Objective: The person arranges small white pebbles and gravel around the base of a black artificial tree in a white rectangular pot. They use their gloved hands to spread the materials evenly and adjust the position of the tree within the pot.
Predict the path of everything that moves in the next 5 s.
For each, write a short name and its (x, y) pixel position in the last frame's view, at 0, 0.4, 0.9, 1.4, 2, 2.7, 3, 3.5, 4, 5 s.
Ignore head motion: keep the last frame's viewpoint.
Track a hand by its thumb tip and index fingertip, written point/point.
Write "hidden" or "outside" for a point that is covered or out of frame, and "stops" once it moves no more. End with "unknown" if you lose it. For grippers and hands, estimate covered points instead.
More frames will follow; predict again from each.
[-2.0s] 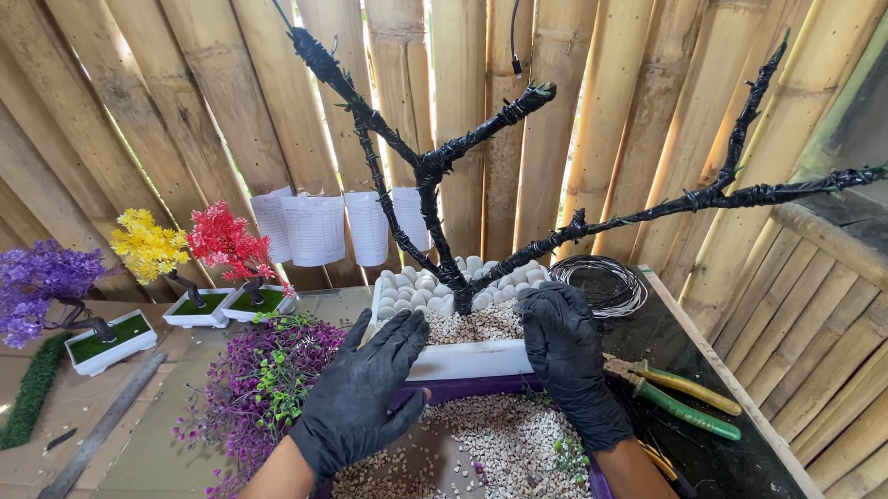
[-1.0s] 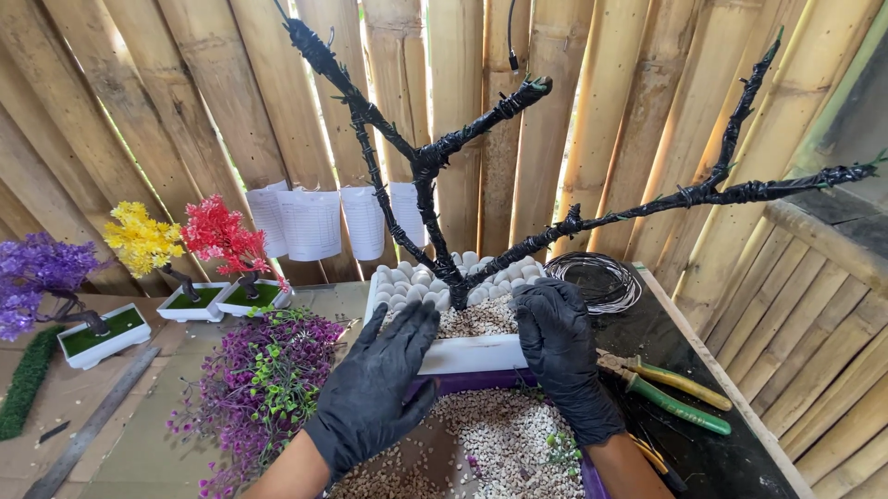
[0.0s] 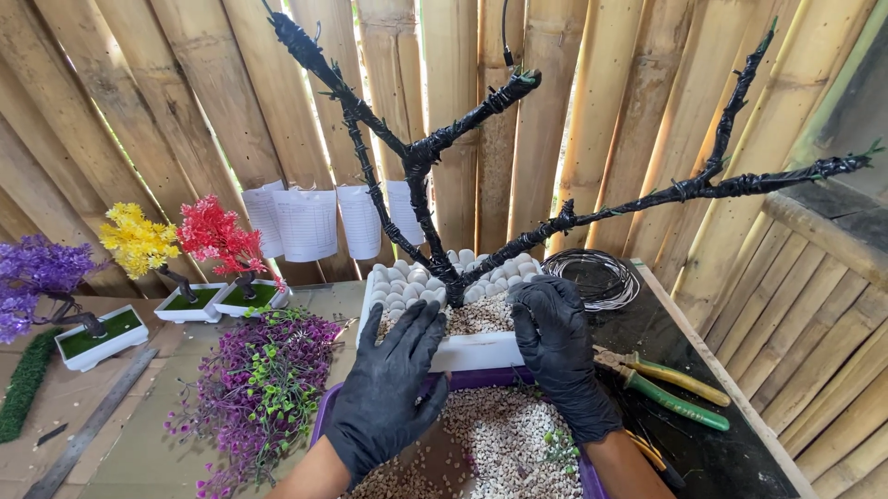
left hand: (445, 379)/(445, 319) (435, 370)/(439, 321) (419, 353)/(438, 319) stops
right hand: (520, 303)/(510, 301) (517, 303)/(512, 293) (514, 301)/(507, 293) (456, 380)/(463, 309) (457, 379)/(459, 306) (490, 361)/(494, 282) (501, 361)/(493, 298) (489, 359)/(487, 296) (480, 364)/(482, 294) (471, 378)/(468, 307)

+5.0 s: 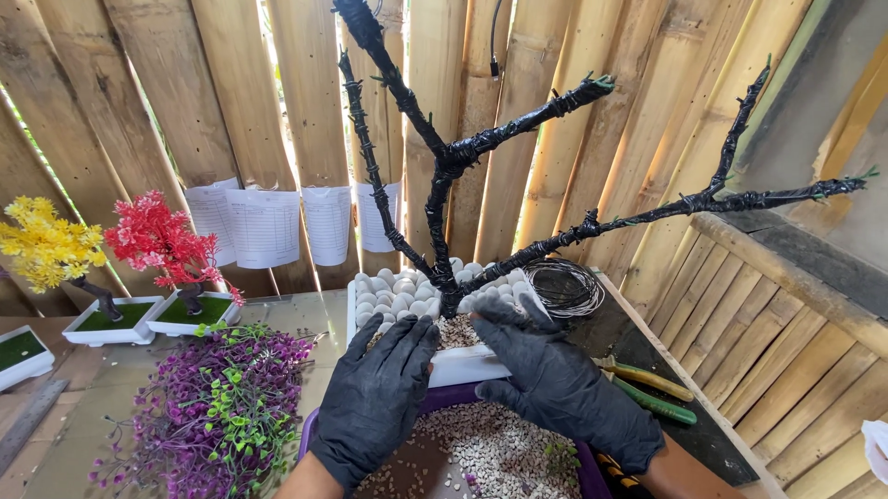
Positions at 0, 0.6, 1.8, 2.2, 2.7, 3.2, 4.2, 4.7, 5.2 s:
right hand: (477, 392)/(472, 319) (513, 381)/(509, 307) (487, 371)/(481, 303) (481, 379)/(478, 312) (471, 391)/(470, 323) (470, 392)/(462, 327) (545, 475)/(531, 424) (542, 467)/(530, 420) (543, 465)/(530, 417)

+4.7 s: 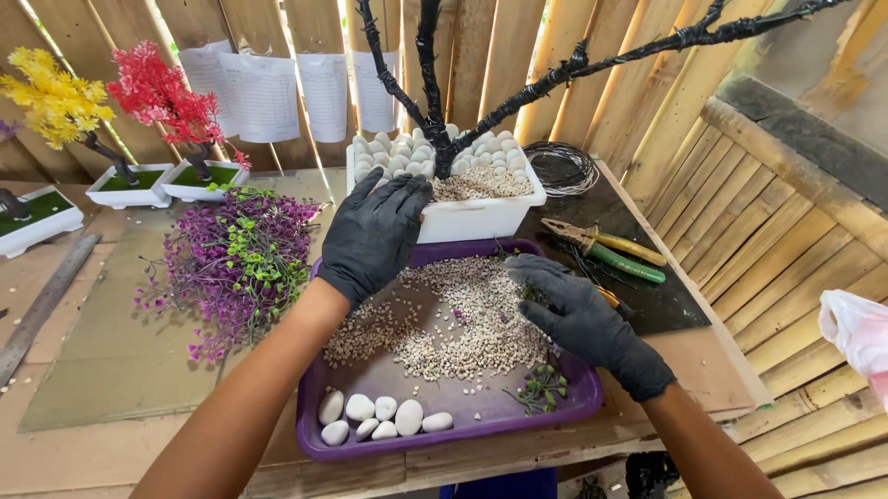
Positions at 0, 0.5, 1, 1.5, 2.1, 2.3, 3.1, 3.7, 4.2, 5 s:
left hand: (421, 217)/(429, 190) (423, 233)/(431, 183) (426, 238)/(431, 185) (430, 237)/(433, 188) (433, 235)/(430, 189) (432, 239)/(426, 190) (413, 248)/(408, 185) (407, 249)/(404, 192) (398, 246)/(400, 187) (396, 242)/(388, 178)

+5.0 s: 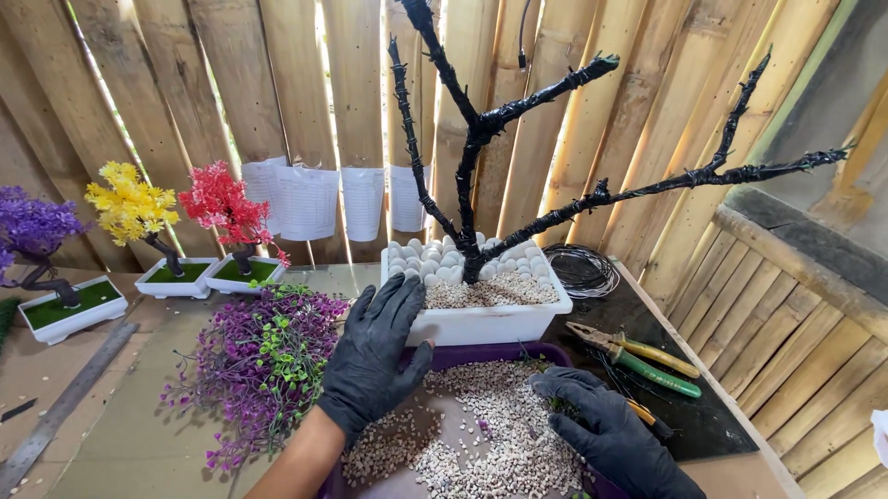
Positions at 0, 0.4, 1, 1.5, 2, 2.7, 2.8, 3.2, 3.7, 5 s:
right hand: (550, 414)/(535, 384) (531, 435)/(521, 401) (492, 441)/(482, 389) (470, 418)/(456, 384) (473, 418)/(477, 397) (468, 404)/(481, 393) (468, 404)/(479, 393) (468, 407)/(479, 392) (470, 418)/(481, 412) (465, 367)/(503, 387)

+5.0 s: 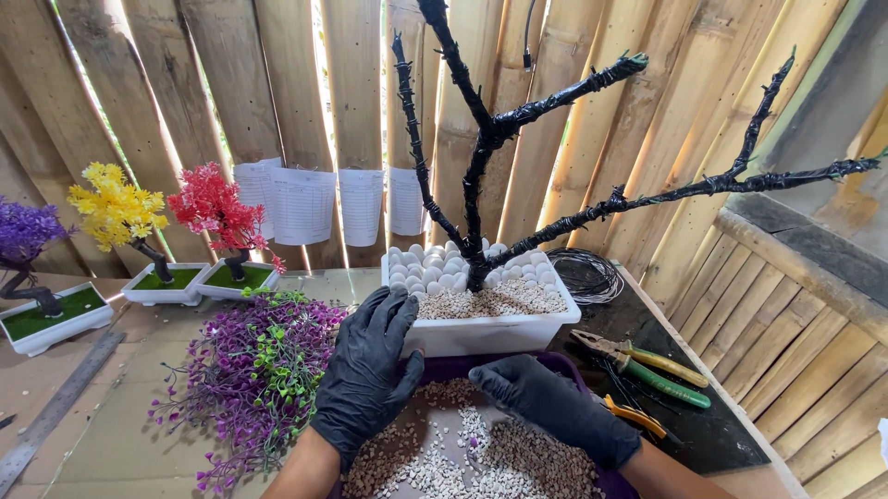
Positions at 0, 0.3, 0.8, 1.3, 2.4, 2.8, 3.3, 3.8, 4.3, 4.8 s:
handful of small beige gravel: (499, 394) (499, 407) (506, 405) (524, 382) (545, 264) (538, 259) (541, 253) stops
right hand: (471, 375)/(509, 396) (468, 400)/(504, 418) (476, 398)/(502, 409) (499, 373)/(520, 387) (546, 241)/(547, 263) (547, 214)/(542, 250) (547, 209)/(536, 222) (551, 200)/(552, 228) (532, 246)/(536, 215) (546, 211)/(540, 195)

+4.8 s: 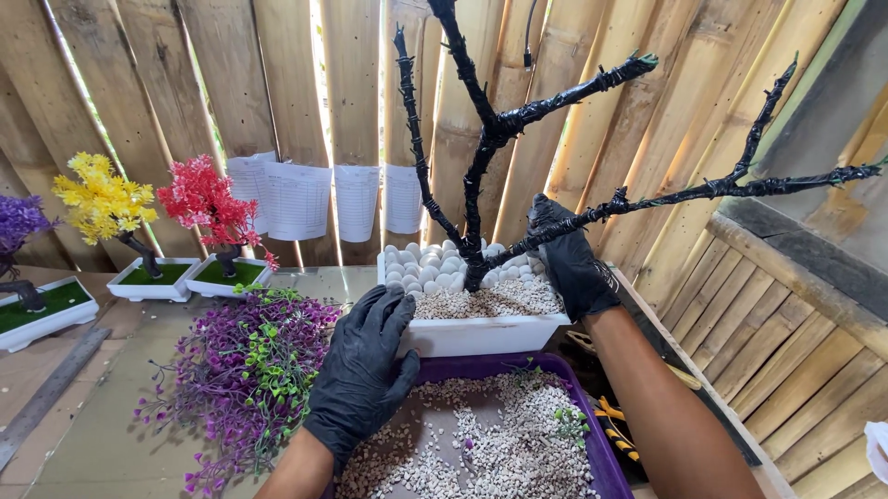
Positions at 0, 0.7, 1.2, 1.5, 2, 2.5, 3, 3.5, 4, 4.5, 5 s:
handful of small beige gravel: (541, 249) (533, 261) (520, 256) hidden hidden hidden hidden hidden hidden hidden hidden
right hand: (545, 212)/(538, 196) (531, 213)/(543, 227) (566, 193)/(517, 216) (572, 191)/(498, 202) (573, 230)/(557, 227) (534, 320)/(538, 272) (541, 324)/(546, 277) (525, 332)/(525, 285) (515, 331)/(514, 284) (514, 334)/(513, 281) (516, 339)/(515, 292)

